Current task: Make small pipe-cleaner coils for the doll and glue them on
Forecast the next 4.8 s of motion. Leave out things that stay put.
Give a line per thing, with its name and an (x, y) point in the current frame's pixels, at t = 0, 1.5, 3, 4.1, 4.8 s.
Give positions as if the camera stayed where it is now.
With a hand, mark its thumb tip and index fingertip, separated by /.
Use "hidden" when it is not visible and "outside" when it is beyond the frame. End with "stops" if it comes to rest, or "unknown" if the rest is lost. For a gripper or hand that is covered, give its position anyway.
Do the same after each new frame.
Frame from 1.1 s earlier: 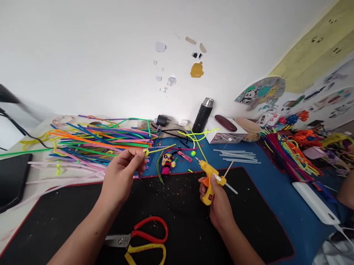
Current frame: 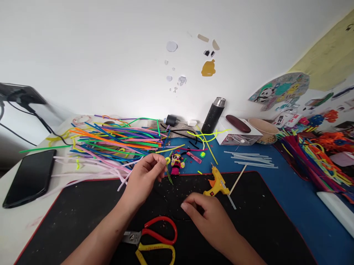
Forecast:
small yellow pipe-cleaner coil: (168, 160) (172, 162) (172, 167) (170, 170) (169, 171)
left hand: (168, 158)/(164, 166) (171, 162)/(168, 161) (167, 165)/(170, 167) (169, 168)/(169, 170) (170, 171)/(169, 172)
right hand: (181, 202)/(184, 212) (174, 161)/(175, 166) (172, 166)/(173, 170) (170, 171)/(170, 173) (169, 172)/(169, 175)

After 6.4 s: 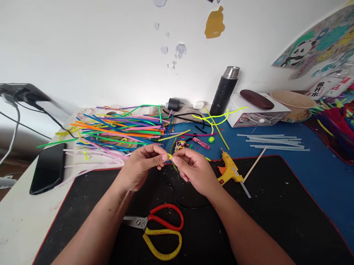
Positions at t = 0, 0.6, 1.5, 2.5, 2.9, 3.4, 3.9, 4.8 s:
small yellow pipe-cleaner coil: (170, 157) (173, 158) (173, 156) (176, 159) stops
left hand: (172, 157)/(166, 159) (177, 163)/(171, 162) (178, 162)/(171, 163) (173, 155)/(172, 153) (176, 160)/(174, 156) (178, 162)/(174, 159) stops
right hand: (172, 156)/(172, 161) (176, 155)/(177, 160) stops

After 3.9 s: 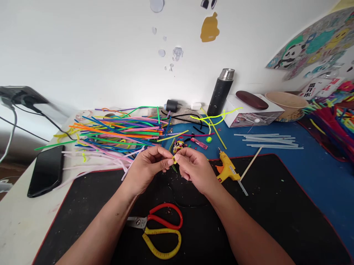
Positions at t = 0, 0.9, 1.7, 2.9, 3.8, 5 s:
left hand: (177, 160)/(172, 158) (178, 162)/(172, 159) (172, 155)/(171, 152) (172, 155)/(170, 153) (170, 152)/(171, 153) (169, 153)/(172, 153)
right hand: (174, 153)/(176, 161) (174, 153)/(176, 160) (173, 154)/(175, 160) (171, 156)/(172, 160) (172, 156)/(175, 161) (169, 159)/(173, 166)

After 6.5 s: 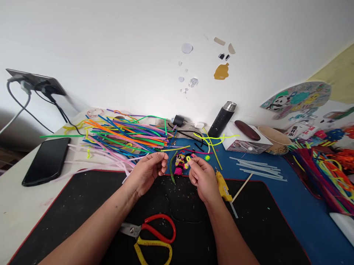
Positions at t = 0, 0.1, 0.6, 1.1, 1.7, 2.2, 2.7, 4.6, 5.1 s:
small yellow pipe-cleaner coil: (188, 159) (187, 159) (185, 161) (180, 165) (179, 166) (179, 165) (179, 167) hidden hidden
left hand: (168, 153)/(168, 158) (168, 153)/(168, 158) (172, 159)/(169, 162) (168, 157)/(158, 165) (173, 157)/(173, 160) (173, 159)/(173, 162) (166, 152)/(160, 165) unknown
right hand: (189, 159)/(190, 164) (188, 159)/(189, 164) (185, 160)/(187, 166) (180, 165)/(182, 171) stops

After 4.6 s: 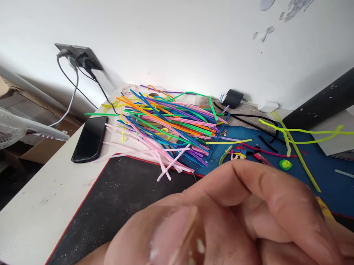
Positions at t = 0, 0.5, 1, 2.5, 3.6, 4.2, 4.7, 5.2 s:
small yellow pipe-cleaner coil: hidden hidden hidden (244, 188) (250, 193) (250, 198) (256, 198) (255, 194)

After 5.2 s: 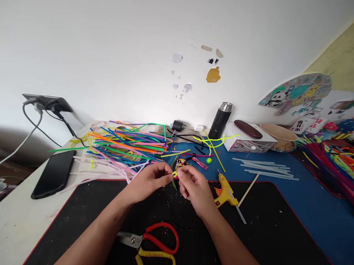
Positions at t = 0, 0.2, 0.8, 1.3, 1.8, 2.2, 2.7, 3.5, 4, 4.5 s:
small yellow pipe-cleaner coil: (175, 174) (175, 175) (174, 175) (174, 176) (174, 178) (164, 159) (148, 148) (154, 152) (161, 157) (163, 161)
pink lighter: (200, 163) (200, 163) (200, 163) (200, 163) (200, 163) (200, 163) (200, 163) (200, 163) (193, 158) (182, 174)
left hand: (176, 176)/(172, 179) (176, 176)/(172, 178) (175, 174)/(170, 178) (175, 175)/(171, 180) (175, 176)/(171, 180) (164, 158)/(160, 164) (147, 147)/(144, 153) (153, 151)/(150, 157) (160, 156)/(156, 163) (162, 158)/(160, 162)
right hand: (177, 169)/(176, 176) (177, 170)/(177, 177) (178, 169)/(177, 175) (175, 172)/(176, 178) (174, 173)/(175, 179) (193, 162)/(192, 167) (212, 163)/(212, 167) (198, 161)/(199, 160) (197, 160)/(198, 160) (182, 166)/(187, 171)

